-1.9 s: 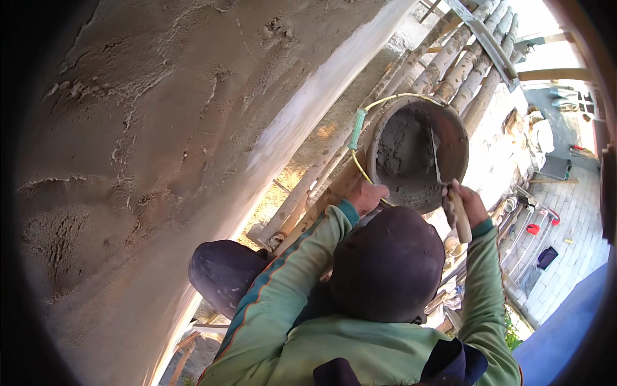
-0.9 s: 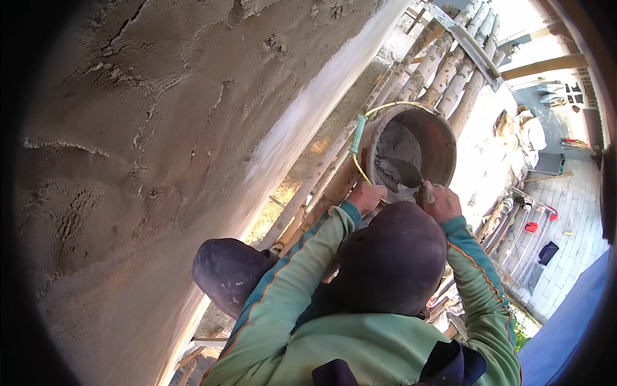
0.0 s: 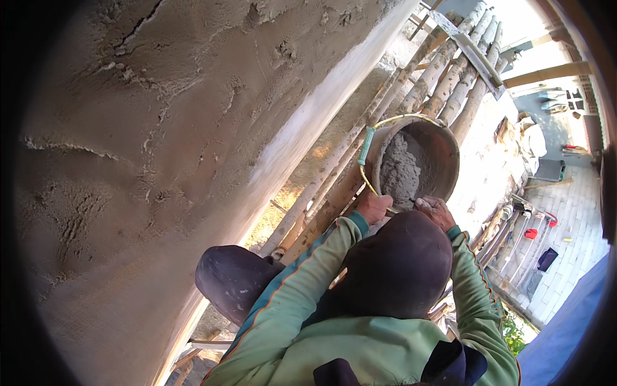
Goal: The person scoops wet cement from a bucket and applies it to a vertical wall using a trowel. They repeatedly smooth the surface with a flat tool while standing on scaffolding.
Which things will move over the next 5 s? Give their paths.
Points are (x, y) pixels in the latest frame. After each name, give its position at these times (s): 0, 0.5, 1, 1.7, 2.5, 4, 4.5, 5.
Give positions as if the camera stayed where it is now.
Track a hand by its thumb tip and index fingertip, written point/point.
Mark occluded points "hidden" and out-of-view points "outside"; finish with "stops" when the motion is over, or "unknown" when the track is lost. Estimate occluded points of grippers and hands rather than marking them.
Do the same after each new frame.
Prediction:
bucket with yellow wire handle: (415, 166) (365, 181) (282, 312) (229, 340) (247, 350) outside (203, 385) outside
pointed trowel with wooden handle: (413, 196) (454, 173) hidden (330, 197) hidden outside hidden hidden
left hand: (389, 206)/(385, 206) (341, 227)/(339, 221) (235, 382)/(235, 364) (201, 385)/(202, 371) outside outside outside outside
right hand: (416, 202)/(419, 209) (462, 195)/(458, 202) unknown

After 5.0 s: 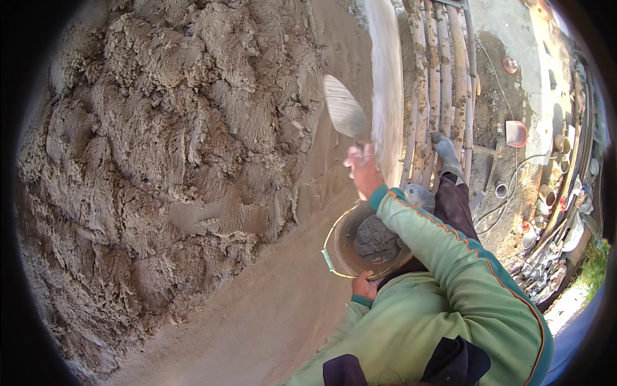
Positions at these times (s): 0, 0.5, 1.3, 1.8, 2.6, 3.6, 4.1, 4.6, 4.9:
bucket with yellow wire handle: (371, 241) (383, 244) (389, 242) (390, 211) (419, 187) (386, 211) (382, 234) (389, 226) (382, 217)
pointed trowel with wooden handle: (353, 130) (338, 104) (322, 71) (403, 206) (421, 204) (298, 162) (339, 132) (322, 218) (393, 206)
left hand: (370, 273)/(373, 266) (378, 282)/(380, 273) (383, 280)/(384, 273) (383, 244)/(382, 236) (393, 228)/(374, 200) (374, 256)/(374, 249) (376, 269)/(376, 263) (377, 262)/(378, 256) (375, 249)/(372, 242)
right hand: (348, 153)/(348, 151) (344, 107)/(339, 116) (325, 60)/(316, 66) (419, 208)/(428, 206) (432, 209)/(433, 203) (298, 192)/(302, 177) (341, 129)/(341, 146) (338, 224)/(343, 220) (405, 210)/(413, 203)

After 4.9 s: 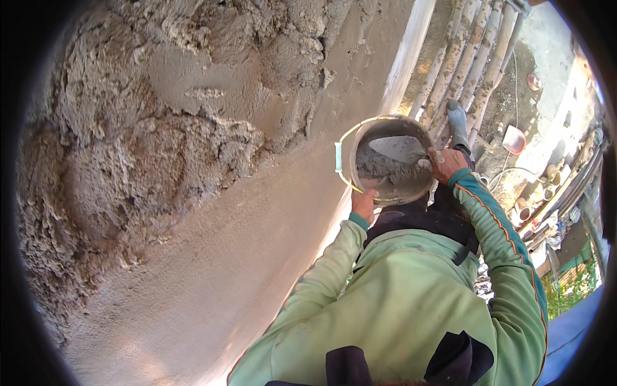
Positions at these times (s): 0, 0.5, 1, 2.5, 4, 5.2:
bucket with yellow wire handle: (393, 160) (414, 147) (426, 158) (384, 159) (386, 197) (388, 200)
pointed trowel with wooden handle: (411, 152) (455, 136) (425, 176) (407, 77) (325, 116) (475, 54)
left hand: (377, 193)/(375, 184) (394, 182)/(378, 148) (393, 194)/(388, 176) (395, 191)/(394, 187) (413, 217)/(407, 217) (414, 219)/(414, 215)
right hand: (423, 161)/(432, 157) (454, 141)/(458, 142) (440, 192)/(442, 187) (439, 93)/(427, 76) (354, 122)/(338, 110) (494, 64)/(496, 63)

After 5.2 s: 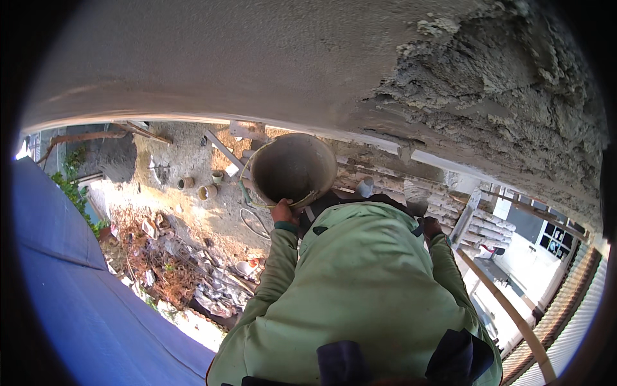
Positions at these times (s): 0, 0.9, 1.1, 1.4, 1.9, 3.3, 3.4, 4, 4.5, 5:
bucket with yellow wire handle: (293, 171) (303, 157) (310, 162) (307, 154) (346, 181) (391, 206) stops
pointed trowel with wooden handle: (418, 207) (401, 231) (399, 233) (354, 249) (345, 251) (366, 165) (357, 160) (342, 151) (345, 151) (371, 162)
left hand: (287, 200)/(287, 197) (276, 182)/(279, 181) (279, 194)/(277, 182) (280, 171)/(279, 165) (321, 176)/(319, 169) (354, 175)/(359, 170) (356, 174)/(362, 169) (346, 171)/(356, 163) (346, 169)/(355, 159) (343, 168)/(353, 158)
right hand: (417, 221)/(417, 223) (394, 236)/(393, 238) (386, 240)/(385, 240) (344, 258)/(341, 259) (335, 254)/(332, 255) (365, 161)/(363, 162) (354, 156)/(351, 157) (336, 149)/(334, 151) (341, 148)/(341, 152) (368, 152)/(366, 158)

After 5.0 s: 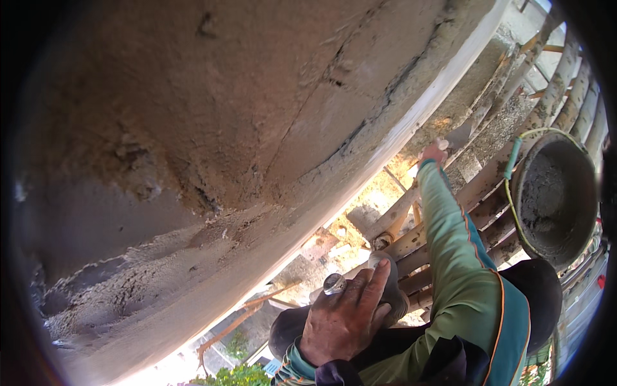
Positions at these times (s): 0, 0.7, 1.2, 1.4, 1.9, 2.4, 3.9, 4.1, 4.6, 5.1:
pointed trowel with wooden handle: (452, 141) (463, 47) (427, 99) (418, 114) (399, 140) (412, 130) (384, 151) (467, 105) (569, 230) (549, 205)
left hand: (386, 308)/(383, 264) (417, 295)/(443, 265) (432, 301)/(462, 274) (441, 307)/(472, 280) (455, 303)/(490, 273) (447, 315)/(480, 291) (464, 316)/(489, 290) (453, 257)/(449, 186) (523, 246)/(503, 207) (519, 221)/(522, 219)
right hand: (432, 137)/(442, 145) (443, 64)/(448, 64) (406, 113)/(413, 111) (386, 131)/(397, 127) (365, 155)/(374, 150) (415, 145)/(403, 136) (397, 174)/(385, 181) (477, 153)/(470, 155) (579, 220)/(579, 225) (556, 222)/(557, 221)

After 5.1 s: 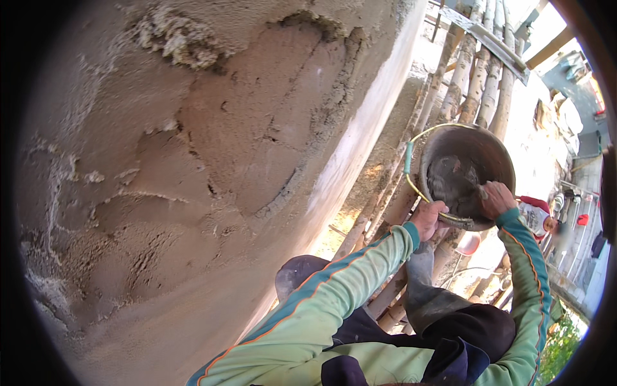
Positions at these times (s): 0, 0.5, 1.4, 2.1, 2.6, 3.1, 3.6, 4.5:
bucket with yellow wire handle: (467, 177) (462, 171) (323, 332) (418, 379) (390, 360) (288, 369) (323, 352) hidden
pointed trowel with wooden handle: (472, 185) (445, 195) (472, 259) (422, 322) (370, 370) (554, 310) (366, 373) (352, 385)
left hand: (447, 207)/(450, 205) (430, 213)/(423, 186) (279, 361)/(277, 348) outside/(294, 338) outside/(281, 362) (240, 385)/(242, 374) (256, 370)/(259, 362) outside
right hand: (484, 193)/(486, 193) (454, 211)/(454, 206) (401, 309)/(406, 305) (422, 324)/(422, 328) outside (532, 334)/(528, 324) outside outside

